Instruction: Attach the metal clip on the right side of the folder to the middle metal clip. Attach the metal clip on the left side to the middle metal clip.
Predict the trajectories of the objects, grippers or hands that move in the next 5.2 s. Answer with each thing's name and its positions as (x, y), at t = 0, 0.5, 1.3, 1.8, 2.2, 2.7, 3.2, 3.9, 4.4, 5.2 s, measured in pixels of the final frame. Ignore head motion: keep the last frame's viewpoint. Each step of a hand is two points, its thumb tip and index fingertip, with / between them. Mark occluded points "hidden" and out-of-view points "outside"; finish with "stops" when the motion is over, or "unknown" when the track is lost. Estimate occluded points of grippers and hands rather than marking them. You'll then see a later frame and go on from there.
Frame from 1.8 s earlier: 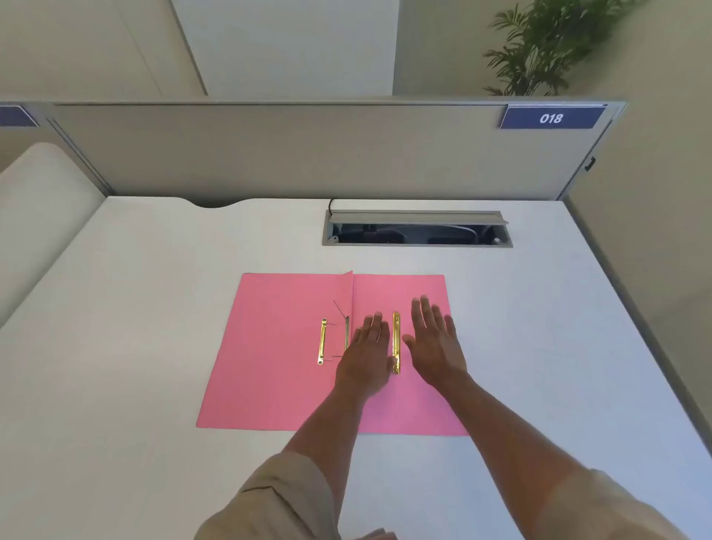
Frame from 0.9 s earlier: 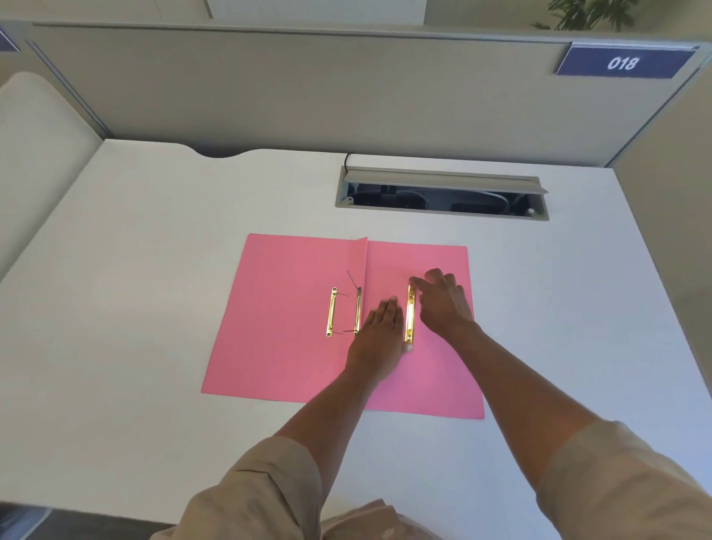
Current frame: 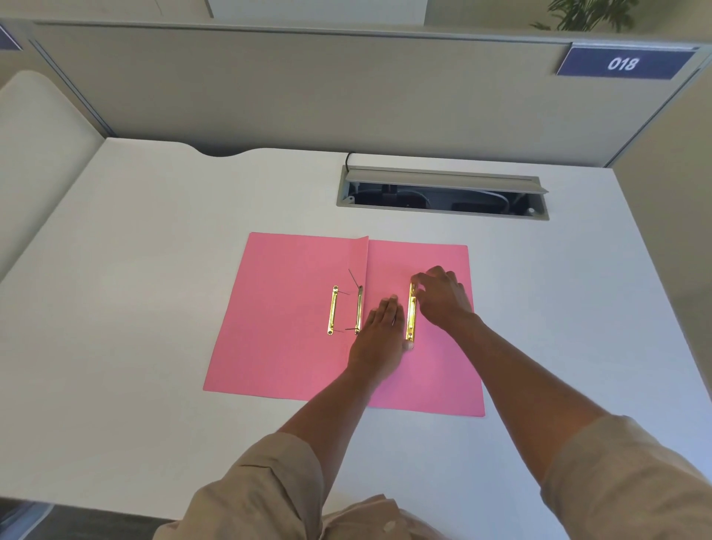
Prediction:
gold metal clip bar: (412, 314) (408, 312) (352, 286) (330, 291) (336, 294) (342, 296) (342, 296) (343, 294) (344, 296) (355, 308)
left hand: (409, 341)/(399, 301) (408, 340)/(398, 303) (342, 281)/(350, 286) (322, 290)/(331, 293) (330, 292)/(338, 292) (337, 294)/(344, 294) (337, 293)/(343, 291) (339, 291)/(346, 290) (341, 294)/(346, 293) (352, 303)/(354, 309)
right hand: (425, 290)/(416, 280) (421, 277)/(405, 277) (362, 255)/(352, 253) (364, 270)/(358, 264) (351, 279)/(345, 280) (352, 283)/(349, 277) (355, 341)/(347, 336) (350, 321)/(340, 325) (353, 323)/(341, 324) (360, 317)/(362, 329)

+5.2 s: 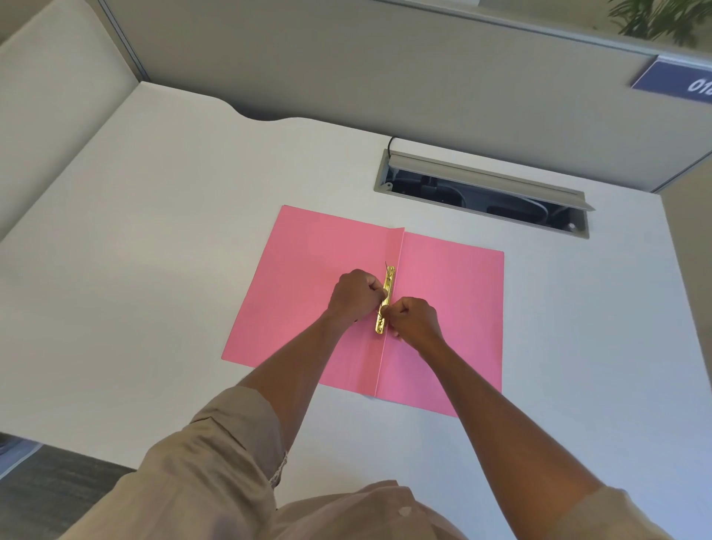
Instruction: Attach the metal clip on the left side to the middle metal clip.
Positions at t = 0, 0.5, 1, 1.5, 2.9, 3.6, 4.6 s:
left hand: (382, 295)/(382, 301) (384, 302)/(381, 301) (387, 299)/(386, 291) (388, 298)/(390, 284) (385, 295)/(391, 289) (385, 302)/(390, 291) (381, 322)/(390, 290)
right hand: (388, 310)/(389, 322) (392, 312)/(393, 322) (396, 280)/(393, 275) (401, 279)/(396, 275) (399, 265)/(394, 266) (401, 279)/(406, 285) (396, 339)/(383, 338)

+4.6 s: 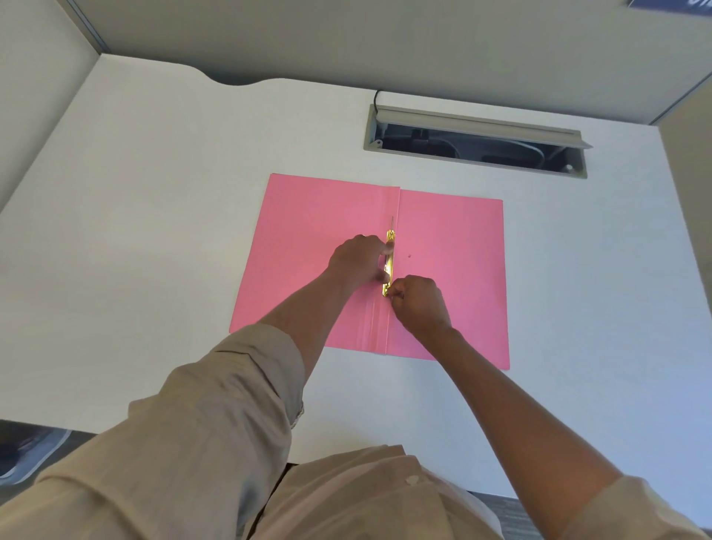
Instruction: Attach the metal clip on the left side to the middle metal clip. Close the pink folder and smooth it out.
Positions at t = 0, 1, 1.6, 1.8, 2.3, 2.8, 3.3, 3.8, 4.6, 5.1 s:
pink folder: (378, 268) (378, 268) (378, 268) (378, 268) (378, 268) (378, 268) (387, 271) (382, 268) (454, 278) (481, 286)
left hand: (384, 280)/(390, 248) (385, 280)/(389, 247) (386, 279)/(391, 244) (388, 280)/(391, 243) (345, 253)/(350, 231) (275, 250)/(267, 235) (251, 237)/(255, 245) (248, 218)/(260, 228) (414, 185)/(400, 209) (510, 223)/(495, 238)
right hand: (400, 295)/(387, 296) (419, 307)/(409, 306) (419, 272)/(445, 242) (417, 272)/(443, 244) (420, 272)/(444, 245) (420, 272)/(443, 244) (423, 274)/(447, 246) (420, 271)/(445, 244) (422, 274)/(443, 245) (492, 280)/(504, 255)

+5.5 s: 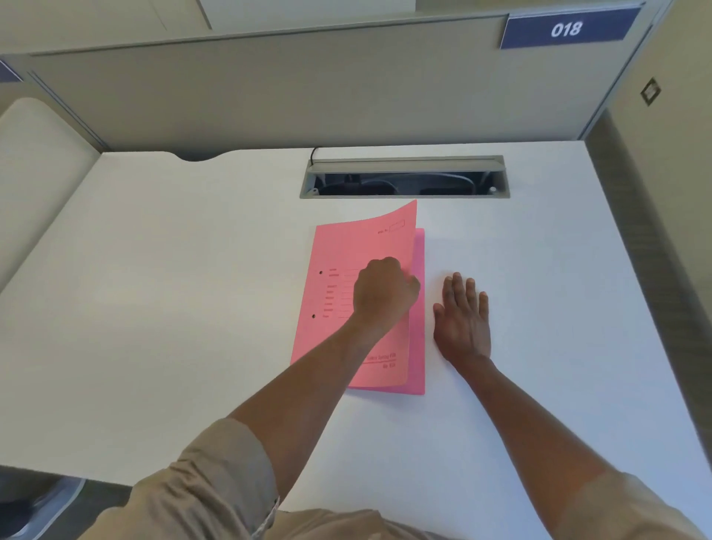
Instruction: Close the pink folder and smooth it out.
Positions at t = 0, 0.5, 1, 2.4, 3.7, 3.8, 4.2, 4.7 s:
pink folder: (362, 304) (358, 307) (359, 307) (359, 309) (291, 292) (281, 286) (243, 269) (236, 233)
left hand: (406, 280)/(398, 292) (415, 304)/(412, 302) (418, 313)/(406, 300) (322, 319)/(309, 287) (239, 296)/(245, 268) (225, 292)/(232, 264) (188, 277)/(195, 251) (189, 240)/(192, 219)
right hand: (443, 306)/(454, 280) (444, 306)/(455, 280) (444, 308)/(456, 281) (424, 311)/(419, 312) (344, 288)/(356, 255) (331, 282)/(343, 250) (294, 264)/(297, 234) (283, 229)/(287, 205)

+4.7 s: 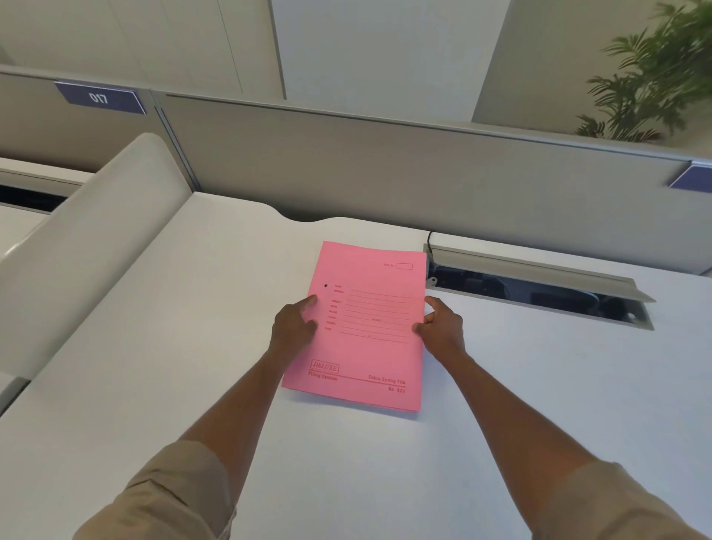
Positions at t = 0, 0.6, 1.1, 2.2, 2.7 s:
pink folder: (364, 323) (367, 290) stops
left hand: (310, 322)/(312, 296) (318, 286)/(319, 267) (320, 284)/(320, 268) (364, 295)/(361, 271) (364, 295)/(356, 270)
right hand: (418, 328)/(421, 300) (411, 298)/(412, 285) (409, 298)/(412, 284) (375, 300)/(393, 275) (374, 300)/(392, 276)

